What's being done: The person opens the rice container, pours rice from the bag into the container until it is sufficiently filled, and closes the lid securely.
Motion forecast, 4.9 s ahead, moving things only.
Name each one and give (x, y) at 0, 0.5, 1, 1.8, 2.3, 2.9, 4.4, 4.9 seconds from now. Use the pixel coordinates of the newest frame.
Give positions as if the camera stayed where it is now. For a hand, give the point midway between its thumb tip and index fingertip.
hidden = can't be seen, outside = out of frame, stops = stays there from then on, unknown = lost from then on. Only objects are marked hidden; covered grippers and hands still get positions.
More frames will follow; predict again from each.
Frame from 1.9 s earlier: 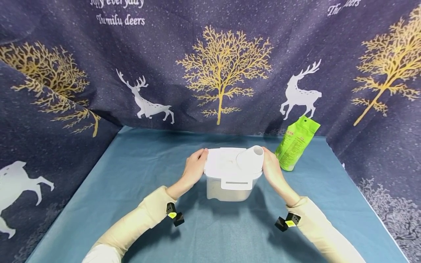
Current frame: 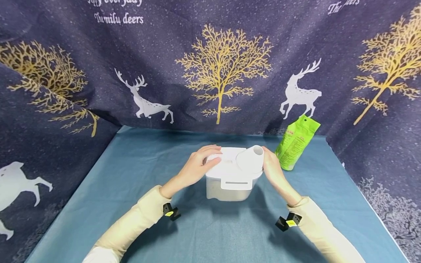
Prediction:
white lid with spout: (234, 164) (234, 164) (235, 163) (230, 152) (214, 145) (197, 136) (179, 153) (175, 155)
left hand: (221, 156) (223, 157) (222, 155) (212, 146) (195, 140) (180, 137) (164, 153) (162, 156)
right hand: (259, 151) (259, 152) (261, 151) (256, 149) (250, 151) stops

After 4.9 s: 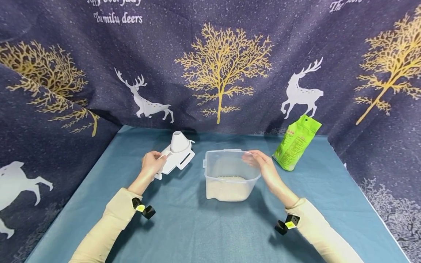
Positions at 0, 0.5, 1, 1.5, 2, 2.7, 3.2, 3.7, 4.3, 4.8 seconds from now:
white lid with spout: (175, 155) (177, 161) (176, 164) stops
left hand: (162, 156) (164, 162) (163, 165) (165, 165) (167, 157) (188, 160) (203, 156) (209, 155) stops
right hand: (248, 153) (248, 153) (248, 153) (249, 153) (249, 153) (249, 153) (249, 153) (249, 153) (252, 152) (261, 153)

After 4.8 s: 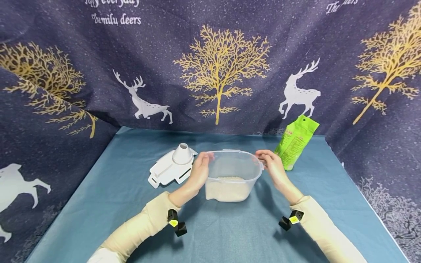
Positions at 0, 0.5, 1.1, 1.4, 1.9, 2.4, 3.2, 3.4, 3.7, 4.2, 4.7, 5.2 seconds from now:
right hand: (259, 153) (273, 154) (281, 166) (286, 169) (296, 164) (292, 162) (284, 157) stops

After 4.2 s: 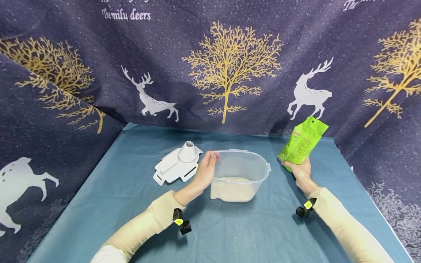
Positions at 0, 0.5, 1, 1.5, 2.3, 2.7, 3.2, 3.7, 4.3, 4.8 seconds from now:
right hand: (292, 158) (293, 158) (292, 160) (291, 161) (292, 162) (291, 164) (290, 166) stops

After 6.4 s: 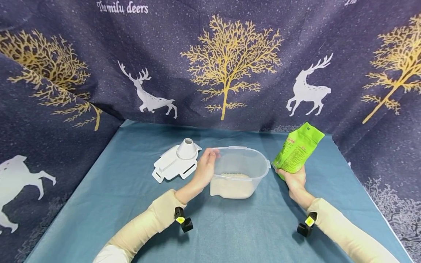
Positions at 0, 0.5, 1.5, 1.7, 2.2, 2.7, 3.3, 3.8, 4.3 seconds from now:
green rice bag: (299, 150) (297, 151) (295, 154) (294, 155) stops
right hand: (286, 165) (285, 167) (280, 171) (279, 172) stops

